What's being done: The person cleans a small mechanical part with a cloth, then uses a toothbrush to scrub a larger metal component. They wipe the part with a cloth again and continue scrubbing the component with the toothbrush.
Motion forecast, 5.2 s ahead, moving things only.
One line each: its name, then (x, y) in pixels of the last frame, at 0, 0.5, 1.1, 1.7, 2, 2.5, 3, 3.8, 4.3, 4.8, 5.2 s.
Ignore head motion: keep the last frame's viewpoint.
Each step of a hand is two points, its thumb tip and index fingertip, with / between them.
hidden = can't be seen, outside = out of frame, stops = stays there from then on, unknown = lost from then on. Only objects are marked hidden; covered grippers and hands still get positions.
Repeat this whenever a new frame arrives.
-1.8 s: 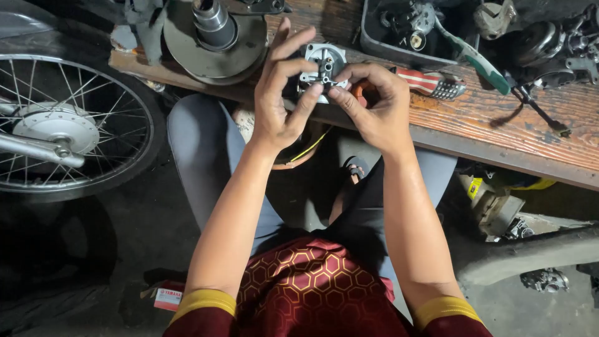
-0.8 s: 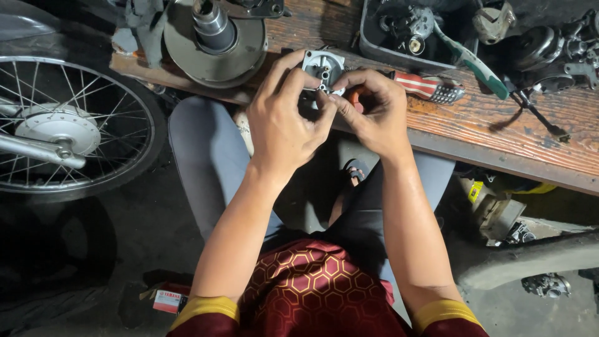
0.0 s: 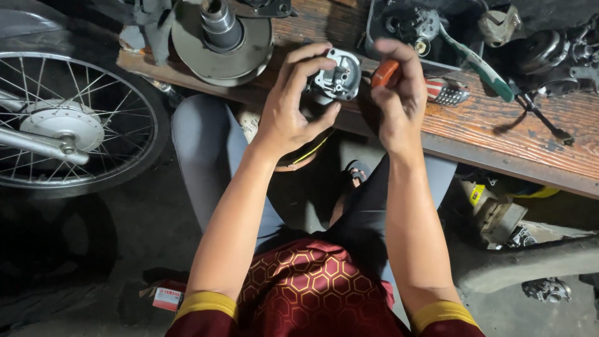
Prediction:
silver carburetor body: (337, 76) (331, 70) (330, 71) (330, 71) (329, 71) (328, 66) (328, 67) (319, 71) (322, 71) (329, 64) (329, 63)
orange carburetor float: (384, 74) (376, 63) (373, 63) (366, 79) (350, 109) (350, 109) (350, 109) (325, 63) (331, 64) stops
left hand: (338, 102)/(331, 66) (336, 97)/(323, 57) (337, 97)/(322, 58) (336, 99)/(321, 61) (337, 97)/(321, 60) (338, 92)/(321, 56) (337, 94)/(321, 58) (334, 95)/(306, 45) (335, 99)/(308, 47) (334, 94)/(311, 69) (322, 89)/(312, 71)
right hand: (378, 90)/(379, 47) (365, 83)/(386, 38) (364, 81)/(389, 53) (359, 94)/(375, 56) (357, 71)/(360, 71) (360, 64)/(363, 60) (373, 55)/(372, 43) (330, 48)/(337, 44) (335, 80)/(340, 48) (337, 79)/(346, 46) (335, 79)/(345, 47)

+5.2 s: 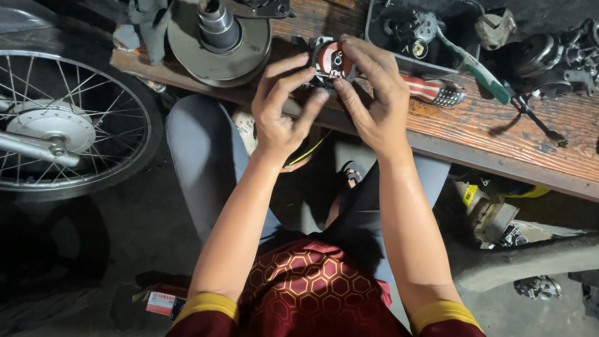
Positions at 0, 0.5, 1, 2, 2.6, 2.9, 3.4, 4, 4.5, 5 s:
silver carburetor body: (329, 64) (327, 66) (326, 65) (317, 68) (315, 73) (316, 73) (316, 73) (327, 75) (326, 77) (316, 83)
orange carburetor float: (333, 61) (329, 63) (328, 62) (318, 72) (315, 78) (316, 78) (317, 78) (321, 84) (318, 82) (309, 85)
left hand: (322, 90)/(312, 72) (310, 77)/(311, 77) (319, 83)/(312, 82) (308, 100)/(308, 94) (310, 101)/(308, 99) (313, 102)/(310, 98) (313, 103)/(310, 102) (310, 100)/(332, 68) (312, 104)/(337, 62) (317, 109)/(319, 62)
right hand: (336, 80)/(345, 48) (330, 83)/(337, 55) (334, 80)/(349, 47) (325, 91)/(333, 88) (323, 97)/(330, 92) (327, 95)/(333, 89) (329, 96)/(330, 91) (330, 94)/(335, 92) (331, 91)/(335, 91) (329, 101)/(331, 98)

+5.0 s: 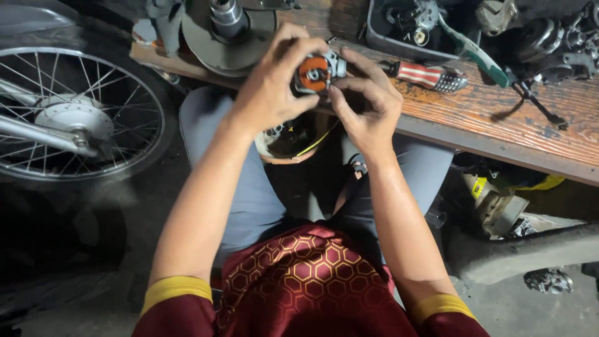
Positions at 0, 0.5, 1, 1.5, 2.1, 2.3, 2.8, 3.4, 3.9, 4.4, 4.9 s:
silver carburetor body: (320, 71) (326, 73) (327, 75) (327, 75) (327, 75) (328, 75) (311, 71) (321, 63) (324, 55) (333, 61) (343, 69)
orange carburetor float: (314, 73) (319, 82) (319, 80) (320, 83) (321, 84) (321, 82) (304, 74) (317, 65) (318, 54) hidden hidden
thin brass jet needle: hidden hidden hidden hidden hidden hidden hidden hidden hidden (395, 41) outside
left hand: (321, 96)/(322, 51) (323, 92)/(324, 60) (340, 96)/(327, 62) (338, 98)/(328, 63) (337, 97)/(328, 64) (339, 98)/(329, 58) (329, 89)/(299, 47) (332, 83)/(314, 37) (334, 77)/(323, 26) (386, 41)/(397, 32) outside
right hand: (332, 87)/(334, 84) (335, 83)/(337, 84) (339, 88)/(342, 85) (340, 83)/(343, 79) (338, 86)/(341, 81) (338, 87)/(341, 81) (363, 80)/(363, 99) (362, 26)/(364, 23) (364, 10)/(372, 8) (394, 45)/(413, 18) (469, 63)/(494, 41)

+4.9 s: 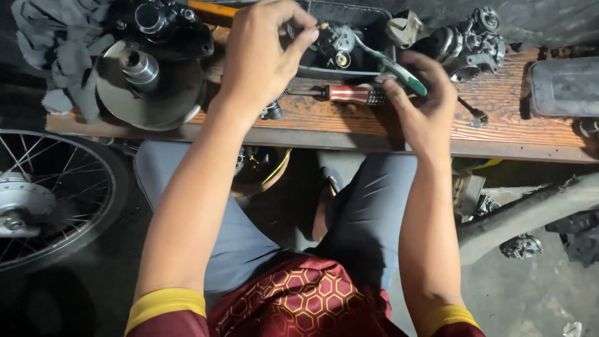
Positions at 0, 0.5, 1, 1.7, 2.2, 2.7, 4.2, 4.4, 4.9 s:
green and white toothbrush: (391, 66) (403, 61) (380, 62) (383, 54) (374, 59) (375, 69) (378, 61) (358, 72) (378, 57)
thin brass jet needle: (310, 13) (311, 4) (309, 1) (308, 3) (318, 29) (311, 17) (311, 17) (311, 16) (306, 20)
left hand: (317, 31)/(314, 30) (312, 18)/(307, 20) (306, 13)/(299, 13) (311, 23)/(301, 20) (325, 42)/outside (317, 41)/(313, 4) (316, 31)/(317, 24) (317, 30)/(319, 17) (313, 33)/(308, 10)
right hand: (385, 80)/(401, 58) (414, 61)/(422, 75) (401, 68)/(407, 79) (402, 68)/(408, 81) (399, 79)/(413, 92) (395, 72)/(399, 86) (403, 74)/(411, 91) (369, 70)/(376, 81) (410, 72)/(410, 88)

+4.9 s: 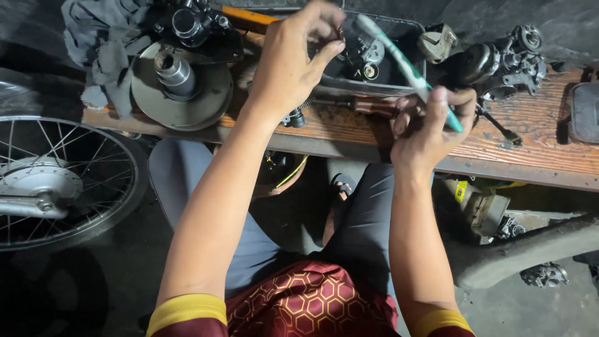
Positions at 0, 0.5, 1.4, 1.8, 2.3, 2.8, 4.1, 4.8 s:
green and white toothbrush: (410, 73) (409, 74) (398, 83) (392, 79) (392, 80) (405, 83) (368, 80) (395, 77)
left hand: (345, 45)/(343, 23) (346, 42)/(348, 26) (344, 38)/(334, 37) (347, 43)/(345, 30) (345, 46)/(342, 39) stops
right hand: (443, 90)/(441, 106) (433, 100)/(432, 113) (423, 89)/(425, 109) (405, 81)/(412, 95) (412, 101)/(422, 120) (428, 103)/(437, 123) (376, 76)/(386, 94) (427, 93)/(431, 110)

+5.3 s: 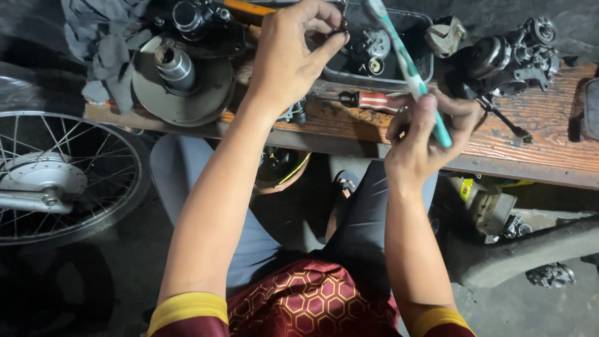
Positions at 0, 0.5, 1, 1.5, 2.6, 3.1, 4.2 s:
green and white toothbrush: (410, 71) (407, 75) (394, 79) (407, 80) (402, 79) (392, 85) (420, 76)
left hand: (346, 36)/(339, 27) (345, 32)/(332, 26) (342, 34)/(331, 31) (346, 39)/(338, 24) (342, 45)/(339, 18) (339, 48)/(343, 17) (348, 37)/(349, 33)
right hand: (432, 101)/(435, 109) (433, 111)/(431, 118) (427, 102)/(430, 122) (438, 104)/(438, 124) (430, 104)/(441, 121) (417, 106)/(428, 121) (430, 74)/(438, 75)

